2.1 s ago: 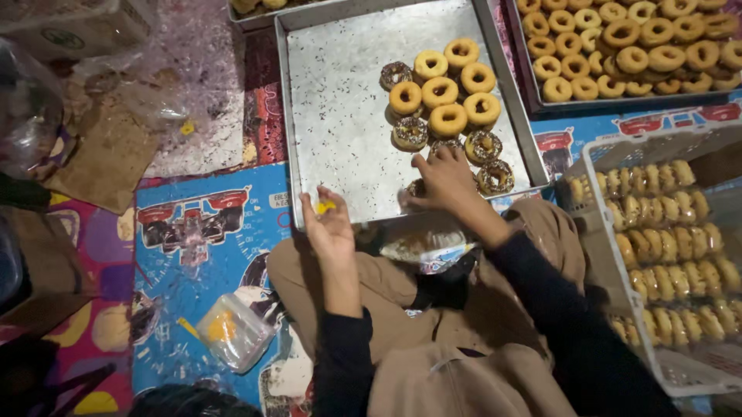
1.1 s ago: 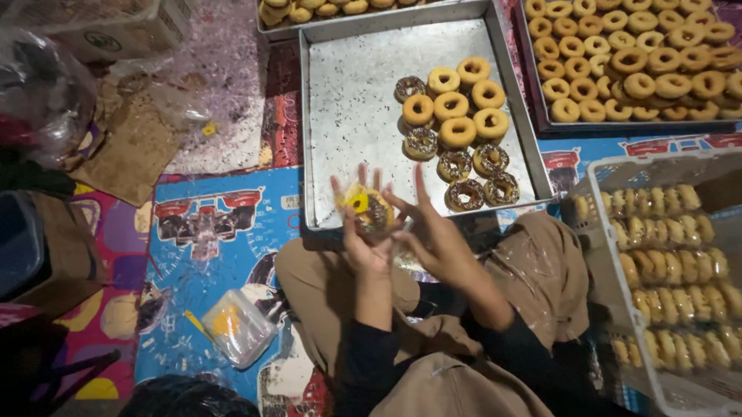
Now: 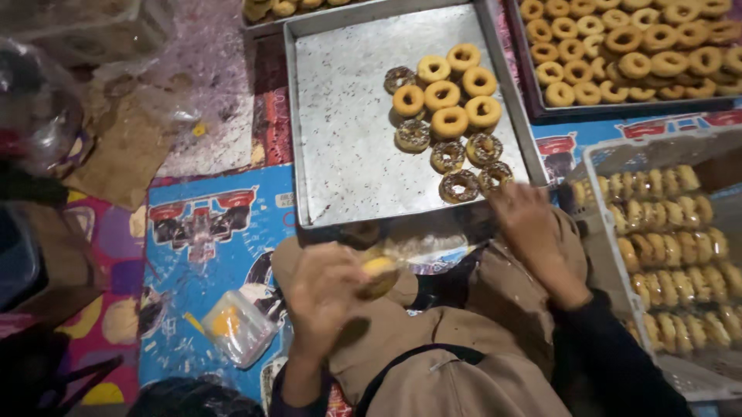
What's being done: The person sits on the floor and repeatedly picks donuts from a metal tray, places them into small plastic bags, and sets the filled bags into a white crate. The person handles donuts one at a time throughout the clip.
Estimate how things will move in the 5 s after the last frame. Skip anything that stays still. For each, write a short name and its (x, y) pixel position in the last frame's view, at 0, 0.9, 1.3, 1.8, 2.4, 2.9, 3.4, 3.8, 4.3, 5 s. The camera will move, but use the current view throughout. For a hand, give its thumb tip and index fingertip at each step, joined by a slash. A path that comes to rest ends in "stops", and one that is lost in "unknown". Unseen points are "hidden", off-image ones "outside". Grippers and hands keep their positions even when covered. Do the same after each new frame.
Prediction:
chocolate sprinkle donut: (459, 188) (459, 188) (459, 188) (455, 185) (412, 202) (377, 201) (409, 234) (424, 222) (356, 268) (351, 279)
small clear plastic bag: hidden hidden (413, 235) (360, 206) (353, 194) (365, 195) (404, 235) (424, 223) (358, 264) (351, 275)
left hand: (354, 274)/(353, 268) (368, 236)/(356, 231) (416, 242)/(413, 250) (339, 195)/(340, 193) (332, 190)/(340, 182) (348, 195)/(334, 170) (375, 224)/(356, 202) (414, 269)/(414, 250) (331, 251)/(333, 241) (330, 229)/(330, 236)
right hand: (465, 232)/(463, 213) (394, 215)/(393, 201) (425, 262)/(418, 251) (435, 197)/(446, 177) (413, 224)/(430, 155) (380, 224)/(396, 159) (410, 243)/(399, 197) (430, 250)/(424, 236) (442, 266)/(435, 242) (378, 266)/(372, 245)

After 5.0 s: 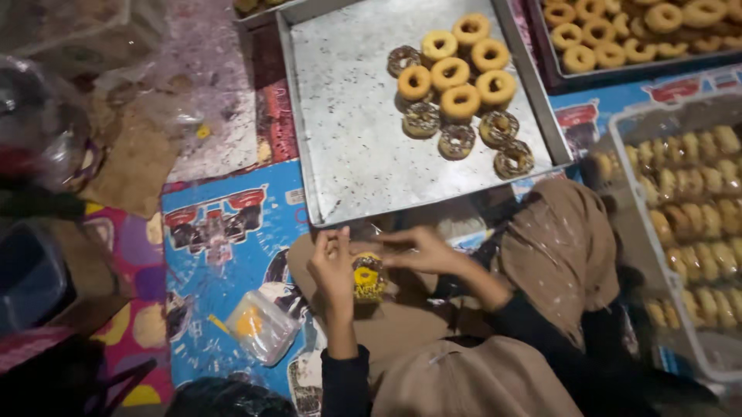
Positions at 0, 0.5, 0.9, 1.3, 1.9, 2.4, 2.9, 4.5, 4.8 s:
chocolate sprinkle donut: hidden hidden hidden (429, 253) hidden hidden hidden (648, 184) (648, 184)
chocolate sprinkle donut: (366, 279) (367, 281) (448, 252) (479, 248) (492, 254) (652, 143) (633, 148) stops
small clear plastic bag: hidden hidden hidden (428, 256) hidden hidden hidden (647, 181) (647, 181)
small clear plastic bag: (366, 276) (368, 285) (448, 250) (478, 249) (492, 254) (653, 140) (632, 144) stops
left hand: (343, 230)/(343, 237) (357, 283)/(352, 284) (383, 237)/(383, 218) (413, 221)/(450, 242) (468, 206)/(507, 223) (426, 236)/(412, 218) (396, 226)/(376, 197) (361, 254)/(375, 247) (415, 230)/(406, 233)
right hand: (393, 264)/(387, 243) (402, 274)/(401, 259) (444, 259)/(453, 232) (484, 245)/(484, 229) (492, 283)/(501, 222) (638, 148)/(687, 126) (665, 195)/(694, 180) (532, 202)/(543, 199) (417, 207)/(422, 182)

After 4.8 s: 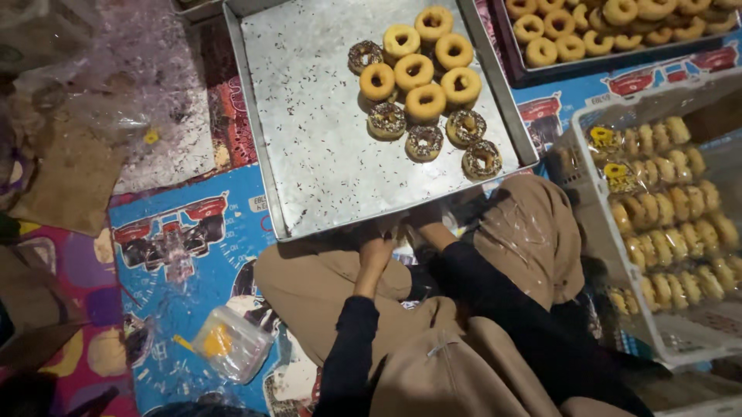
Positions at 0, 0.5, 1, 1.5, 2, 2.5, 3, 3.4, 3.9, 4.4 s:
chocolate sprinkle donut: (481, 160) (481, 160) (475, 160) (414, 213) (371, 215) (408, 246) (422, 255) (370, 290) (346, 288) hidden
small clear plastic bag: hidden (437, 242) (352, 207) (351, 199) (348, 228) (397, 272) (416, 294) (368, 318) (343, 293) hidden
left hand: (393, 235)/(384, 237) (431, 242)/(434, 237) (338, 191)/(338, 190) (322, 194)/(332, 179) (337, 227)/(302, 179) (356, 243)/(353, 220) (414, 336)/(408, 322) (342, 284)/(344, 282) (325, 297)/(320, 304) (369, 223)/(361, 212)
right hand: (394, 212)/(397, 186) (442, 260)/(435, 252) (447, 190)/(477, 165) (425, 244)/(458, 163) (377, 258)/(435, 177) (395, 282)/(365, 230) (430, 321)/(426, 303) (472, 240)/(464, 217) (369, 275)/(371, 286) (393, 210)/(391, 184)

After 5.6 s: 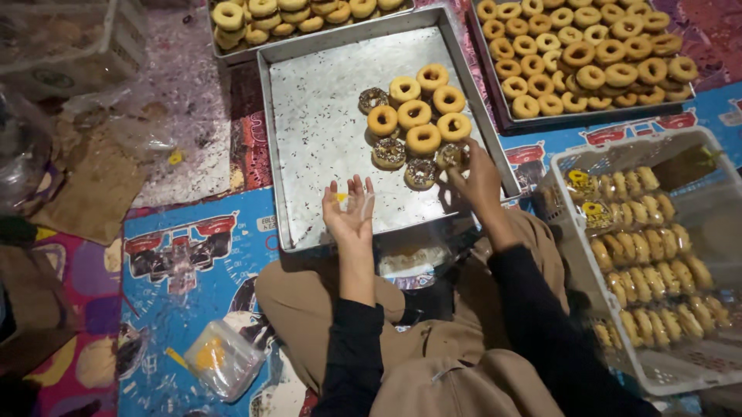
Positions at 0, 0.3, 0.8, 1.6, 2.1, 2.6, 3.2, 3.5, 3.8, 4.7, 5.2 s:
chocolate sprinkle donut: (451, 158) (400, 232) (400, 255) (356, 292) (340, 310) (439, 264) (572, 258) (618, 250) (611, 246) stops
chocolate sprinkle donut: (420, 174) (420, 174) (420, 174) (420, 174) (420, 174) (420, 174) (420, 174) (420, 174) (420, 174) (420, 174) (437, 189)
small clear plastic bag: (351, 203) (360, 213) (394, 259) (355, 294) (341, 312) (439, 261) (571, 256) (618, 250) (611, 244) stops
small clear plastic bag: hidden hidden hidden hidden hidden hidden hidden hidden hidden (416, 252) (350, 224)
left hand: (327, 192)/(334, 188) (342, 205)/(346, 187) (356, 229)/(353, 216) (347, 251)/(348, 253) (324, 312)/(319, 318) (382, 263)/(373, 236) (478, 240)/(487, 241) (386, 249)/(402, 251) (346, 272)/(362, 271) (414, 254)/(386, 231) (330, 216)/(336, 211)
right hand: (446, 175)/(464, 141) (408, 245)/(446, 184) (388, 254)/(376, 210) (449, 255)/(440, 232) (357, 305)/(361, 307) (435, 273)/(440, 250) (578, 267)/(587, 247) (606, 252)/(633, 258) (430, 249)/(429, 238) (429, 278)/(423, 245) (438, 206)/(466, 167)

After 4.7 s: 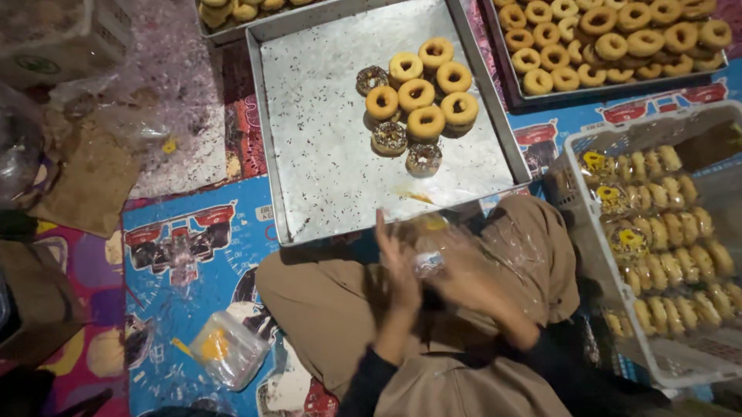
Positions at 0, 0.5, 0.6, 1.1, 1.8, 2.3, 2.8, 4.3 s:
chocolate sprinkle donut: (423, 160) (443, 178) (441, 212) (389, 229) (398, 256) (357, 291) (350, 307) hidden
small clear plastic bag: (420, 246) (352, 214) (352, 216) (383, 225) (401, 260) (358, 290) (351, 310) hidden
small clear plastic bag: (415, 197) (415, 197) (415, 197) (415, 197) (415, 197) (415, 197) (415, 197) (449, 286)
left hand: (417, 249)/(388, 224) (330, 206)/(337, 201) (333, 207)/(341, 199) (363, 227)/(340, 207) (405, 301)/(401, 283) (345, 275)/(349, 269) (336, 302)/(329, 311) (420, 210)/(440, 223)
right hand: (433, 272)/(428, 238) (443, 198)/(474, 155) (442, 228)/(476, 175) (402, 244)/(422, 192) (417, 291)/(413, 273) (457, 260)/(455, 239) (392, 318)/(388, 308) (440, 235)/(438, 210)

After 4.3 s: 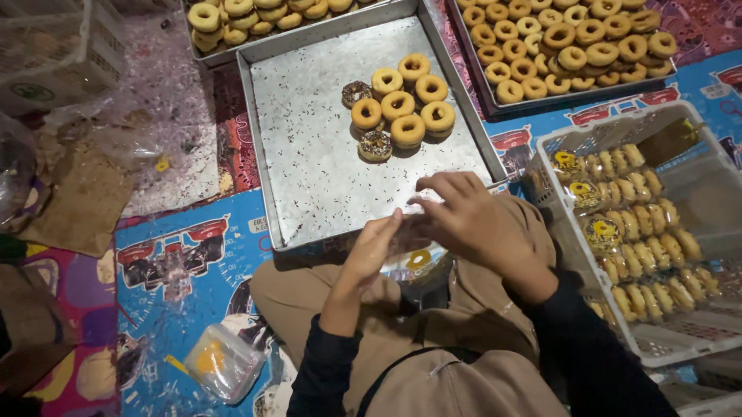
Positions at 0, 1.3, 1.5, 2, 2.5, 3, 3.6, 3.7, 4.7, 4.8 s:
plain golden donut: (407, 130) (407, 130) (407, 130) (407, 130) (407, 130) (407, 130) (407, 130) (407, 130) (382, 254) (405, 302)
small clear plastic bag: (417, 246) (442, 270) (430, 238) (422, 237) (412, 262) (376, 245) (329, 235) (310, 239) (382, 256) (400, 294)
left hand: (401, 213)/(420, 225) (351, 260)/(350, 259) (367, 289)/(348, 269) (401, 242)/(419, 243) (389, 243)/(394, 242) (363, 254)/(380, 256) (310, 228)/(313, 220) (294, 228)/(302, 222) (361, 256)/(346, 238) (380, 259)/(380, 249)
right hand: (420, 231)/(416, 207) (436, 250)/(440, 216) (438, 257)/(430, 232) (415, 282)/(411, 269) (420, 267)/(416, 238) (380, 301)/(378, 271) (370, 259)/(359, 244) (373, 213)/(368, 209) (390, 273)/(377, 229) (407, 277)/(381, 235)

